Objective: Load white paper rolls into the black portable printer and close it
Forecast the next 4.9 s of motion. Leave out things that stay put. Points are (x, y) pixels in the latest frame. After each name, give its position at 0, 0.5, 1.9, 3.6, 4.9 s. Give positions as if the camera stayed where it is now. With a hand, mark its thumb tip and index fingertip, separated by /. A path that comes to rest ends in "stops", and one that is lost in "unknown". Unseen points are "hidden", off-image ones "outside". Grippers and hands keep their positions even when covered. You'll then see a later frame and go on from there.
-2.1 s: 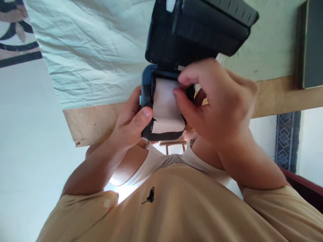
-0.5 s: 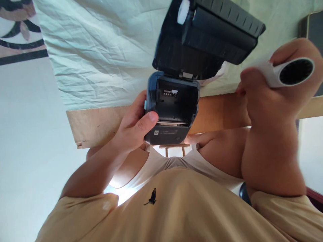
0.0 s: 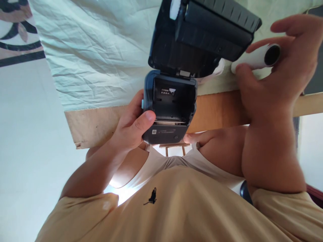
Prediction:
black portable printer: (171, 96) (171, 96) (171, 93) (170, 103) (172, 104)
white paper roll with wide core: (256, 58) (239, 68) stops
white paper roll with narrow core: (214, 73) (214, 73) hidden (172, 127) (171, 127)
left hand: (143, 119)/(161, 90) (151, 113)/(163, 89) (173, 96)/(176, 69) (166, 139)/(156, 86) (130, 89)/(158, 88)

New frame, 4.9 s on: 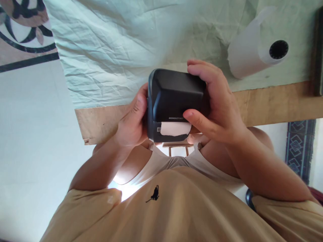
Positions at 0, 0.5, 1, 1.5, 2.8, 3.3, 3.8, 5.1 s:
black portable printer: (177, 104) (173, 104) (179, 104) (179, 94) (177, 97) stops
white paper roll with wide core: (256, 57) (256, 57) (256, 57) (256, 57) (256, 57) (256, 57) (265, 57) (224, 91)
white paper roll with narrow core: (175, 127) (171, 128) (174, 130) hidden hidden hidden hidden (292, 47)
left hand: (136, 89)/(163, 88) (127, 90)/(155, 100) (140, 91)/(166, 92) (146, 101)/(167, 91) (148, 104)/(168, 95) (156, 107)/(170, 94) (165, 76)/(184, 76) (149, 104)/(169, 92)
right hand: (183, 119)/(184, 74) (182, 128)/(184, 66) (182, 137)/(195, 74) unknown

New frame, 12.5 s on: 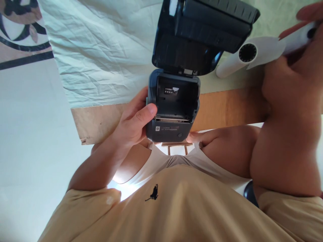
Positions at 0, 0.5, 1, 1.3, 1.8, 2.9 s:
black portable printer: (175, 94) (174, 94) (170, 94) (170, 95) (172, 95) (172, 101)
white paper roll with narrow core: hidden hidden hidden (179, 98) (174, 107) (175, 112)
left hand: (148, 100)/(168, 90) (148, 96)/(168, 92) (147, 101)/(167, 95) (150, 105)/(167, 97) (150, 108)/(167, 93) (168, 138)/(157, 74)

